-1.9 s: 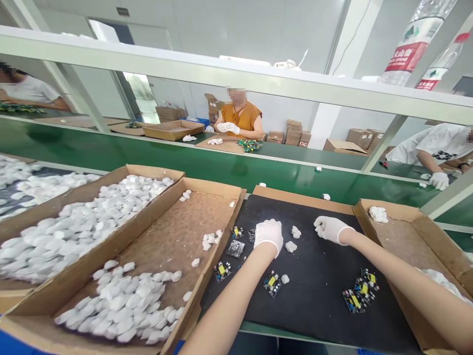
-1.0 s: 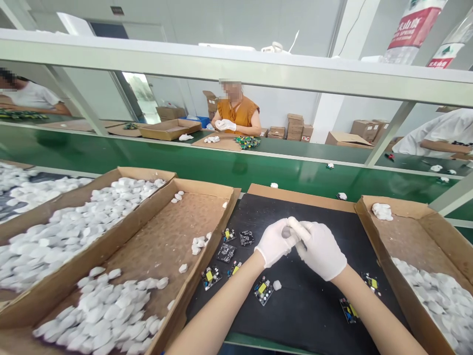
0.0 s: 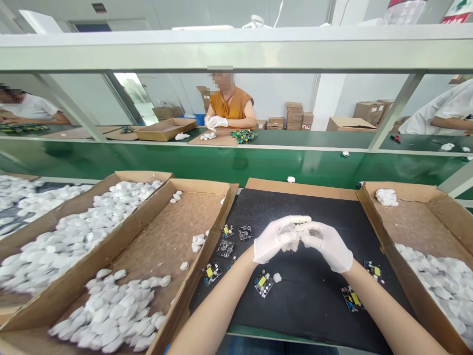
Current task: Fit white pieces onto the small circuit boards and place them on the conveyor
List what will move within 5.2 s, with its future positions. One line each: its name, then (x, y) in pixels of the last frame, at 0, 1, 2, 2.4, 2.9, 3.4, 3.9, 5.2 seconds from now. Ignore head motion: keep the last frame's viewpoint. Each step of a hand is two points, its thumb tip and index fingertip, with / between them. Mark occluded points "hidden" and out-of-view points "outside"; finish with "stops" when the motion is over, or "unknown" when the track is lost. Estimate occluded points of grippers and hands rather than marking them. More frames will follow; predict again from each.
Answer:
left hand: (302, 234)/(309, 219) (283, 238)/(297, 229) (294, 226)/(294, 217) (302, 230)/(302, 222) (305, 234)/(303, 223) (300, 225)/(298, 221) (302, 227)/(301, 223) (299, 234)/(301, 230)
right hand: (300, 237)/(297, 233) (304, 230)/(300, 225) (302, 227)/(298, 233) (302, 230)/(302, 236) (299, 234)/(300, 232) (306, 226)/(303, 226) (301, 230)/(302, 234) (299, 232)/(306, 238)

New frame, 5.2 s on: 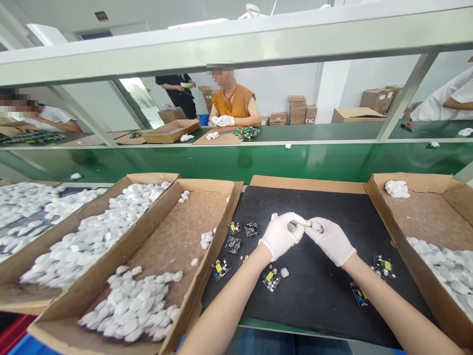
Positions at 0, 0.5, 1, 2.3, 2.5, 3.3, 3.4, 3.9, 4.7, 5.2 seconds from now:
small circuit board with yellow transformer: (359, 294) (359, 294) (359, 294) (359, 294) (359, 294) (312, 234) (302, 228) (297, 230) (305, 225) (304, 226)
soft white piece: (308, 225) (310, 225) (317, 218) (316, 220) (334, 217) (331, 216) (327, 217) (308, 229) hidden hidden
left hand: (305, 229)/(307, 226) (309, 227)/(305, 224) (302, 218)/(299, 214) (300, 224)/(306, 224) (351, 303)/(363, 287) (312, 240)/(319, 225) (307, 231)/(304, 216) (304, 229)/(299, 220) (310, 233)/(312, 216) (311, 233)/(307, 217)
right hand: (305, 228)/(312, 234) (308, 228)/(311, 232) (315, 216)/(314, 220) (316, 218)/(314, 212) (333, 204)/(330, 198) (335, 207)/(329, 201) (329, 209)/(322, 206) (308, 228)/(310, 223) (315, 221)/(315, 219) (314, 228)/(309, 216)

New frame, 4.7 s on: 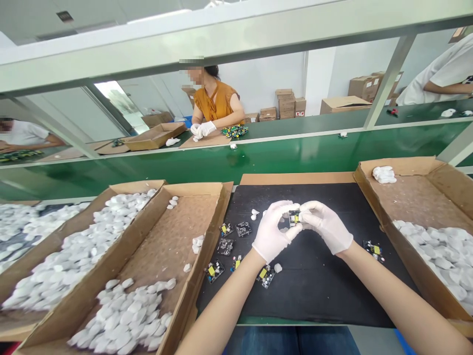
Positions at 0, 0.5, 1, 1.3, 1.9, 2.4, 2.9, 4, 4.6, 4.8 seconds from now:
small circuit board with yellow transformer: (293, 218) (293, 219) (293, 224) (293, 227) (293, 230) (290, 229) (293, 230) (293, 226) (292, 231) (295, 231)
left hand: (299, 225)/(299, 209) (300, 225)/(294, 210) (302, 232)/(299, 211) (301, 230)/(300, 211) (303, 230)/(304, 216) (302, 233)/(304, 216) (301, 234)/(307, 217) (304, 235)/(305, 217) (305, 237)/(306, 220) (305, 238)/(308, 221)
right hand: (301, 214)/(302, 212) (302, 220)/(295, 209) (303, 226)/(288, 217) (297, 230)/(292, 219) (301, 225)/(291, 222) (296, 224)/(290, 225) (300, 226)/(291, 225) (295, 226)/(288, 223) (296, 227)/(296, 234) (295, 228)/(290, 233)

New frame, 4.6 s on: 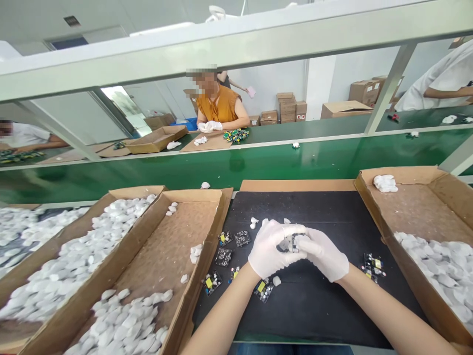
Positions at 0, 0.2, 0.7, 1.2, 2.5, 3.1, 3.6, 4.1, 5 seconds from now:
left hand: (305, 250)/(305, 232) (304, 250)/(308, 234) (300, 245)/(310, 229) (310, 254)/(305, 231) (304, 247)/(308, 236) (310, 265)/(311, 233) (307, 251)/(310, 240) (310, 265)/(308, 244) (307, 255)/(305, 238)
right hand: (295, 241)/(295, 248) (295, 243)/(290, 246) (293, 243)/(288, 236) (307, 240)/(289, 244) (290, 243)/(291, 249) (287, 253)/(296, 252) (287, 247)/(294, 252) (285, 248)/(298, 254) (287, 252)/(300, 255)

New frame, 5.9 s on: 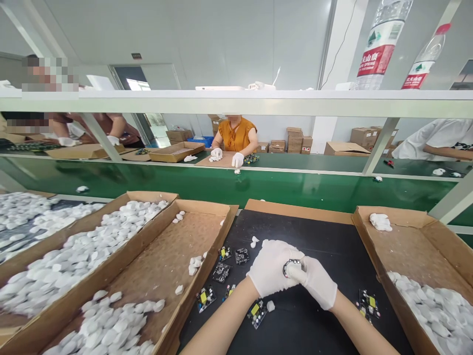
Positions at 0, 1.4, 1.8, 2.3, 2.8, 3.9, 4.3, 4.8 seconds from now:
left hand: (299, 274)/(304, 261) (310, 296)/(308, 262) (303, 276)/(301, 254) (298, 268)/(299, 251) (299, 272)/(303, 258) (261, 243)/(259, 236) (260, 241)/(260, 239) (258, 248)/(260, 239)
right hand: (287, 270)/(296, 276) (299, 267)/(288, 275) (295, 262)/(287, 273) (289, 265)/(285, 267) (289, 266)/(292, 273) unknown

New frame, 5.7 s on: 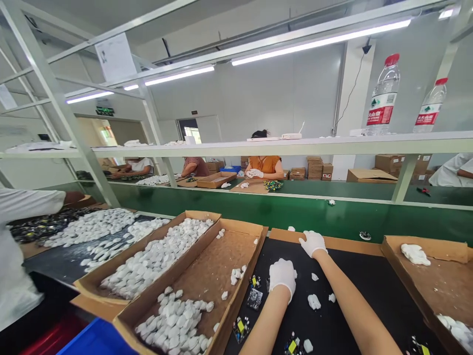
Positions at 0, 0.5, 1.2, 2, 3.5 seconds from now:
small circuit board with yellow transformer: hidden hidden hidden (412, 354) (353, 290)
left hand: (292, 271)/(289, 270) (290, 270)/(289, 270) (284, 271)/(286, 271) outside outside
right hand: (301, 238)/(304, 233) (298, 233)/(300, 226) (321, 260)/(322, 248) (400, 346)/(403, 323) (344, 285)/(344, 272)

